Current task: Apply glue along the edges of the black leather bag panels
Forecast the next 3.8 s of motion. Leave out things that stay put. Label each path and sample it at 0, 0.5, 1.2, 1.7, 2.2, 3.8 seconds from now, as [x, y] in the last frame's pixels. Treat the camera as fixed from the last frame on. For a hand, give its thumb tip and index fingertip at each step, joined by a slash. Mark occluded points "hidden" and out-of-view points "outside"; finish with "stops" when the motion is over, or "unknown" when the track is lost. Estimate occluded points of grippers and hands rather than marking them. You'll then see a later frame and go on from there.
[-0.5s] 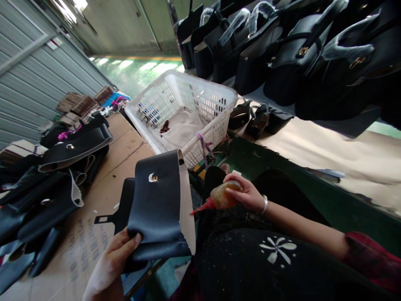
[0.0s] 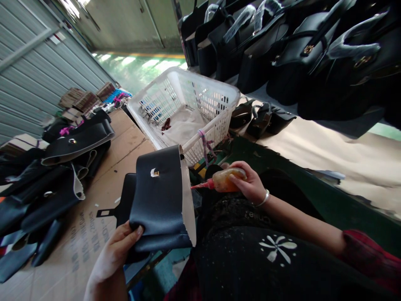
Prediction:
glue bottle with red nozzle: [224, 181] [225, 205] [229, 185] [229, 183] [230, 200] [239, 175]
black leather bag panel with clasp: [160, 199] [162, 198] [162, 196] [158, 194] hidden [145, 173]
left hand: [145, 227]/[149, 230] [148, 225]/[150, 230] [139, 228]/[148, 220] [143, 215]/[139, 196] unknown
right hand: [228, 175]/[230, 170] [228, 197]/[227, 190] [233, 178]/[234, 174] [233, 177]/[234, 173] [234, 192]/[233, 186] [248, 167]/[245, 163]

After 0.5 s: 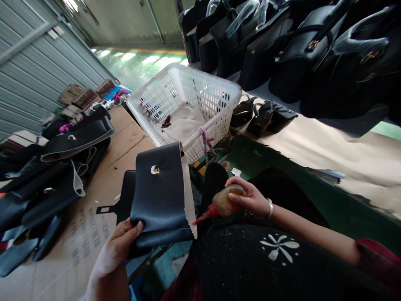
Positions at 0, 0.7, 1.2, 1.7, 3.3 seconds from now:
glue bottle with red nozzle: [224, 202] [229, 182] [229, 181] [230, 198] [239, 172]
black leather bag panel with clasp: [161, 195] [162, 193] [158, 191] hidden [144, 169]
left hand: [147, 222]/[149, 226] [138, 224]/[148, 216] [142, 212]/[138, 192] unknown
right hand: [228, 194]/[227, 188] [233, 176]/[234, 172] [233, 174]/[234, 170] [233, 189]/[233, 183] [248, 165]/[246, 161]

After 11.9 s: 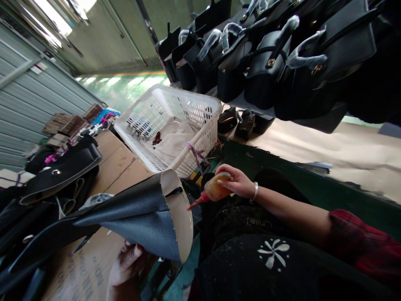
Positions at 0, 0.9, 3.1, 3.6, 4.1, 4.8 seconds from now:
glue bottle with red nozzle: [216, 189] [219, 193] [280, 172] outside outside outside
black leather bag panel with clasp: [144, 216] [144, 214] hidden hidden outside outside
right hand: [216, 182]/[216, 176] [218, 182]/[219, 178] [297, 167]/[285, 165] outside outside outside

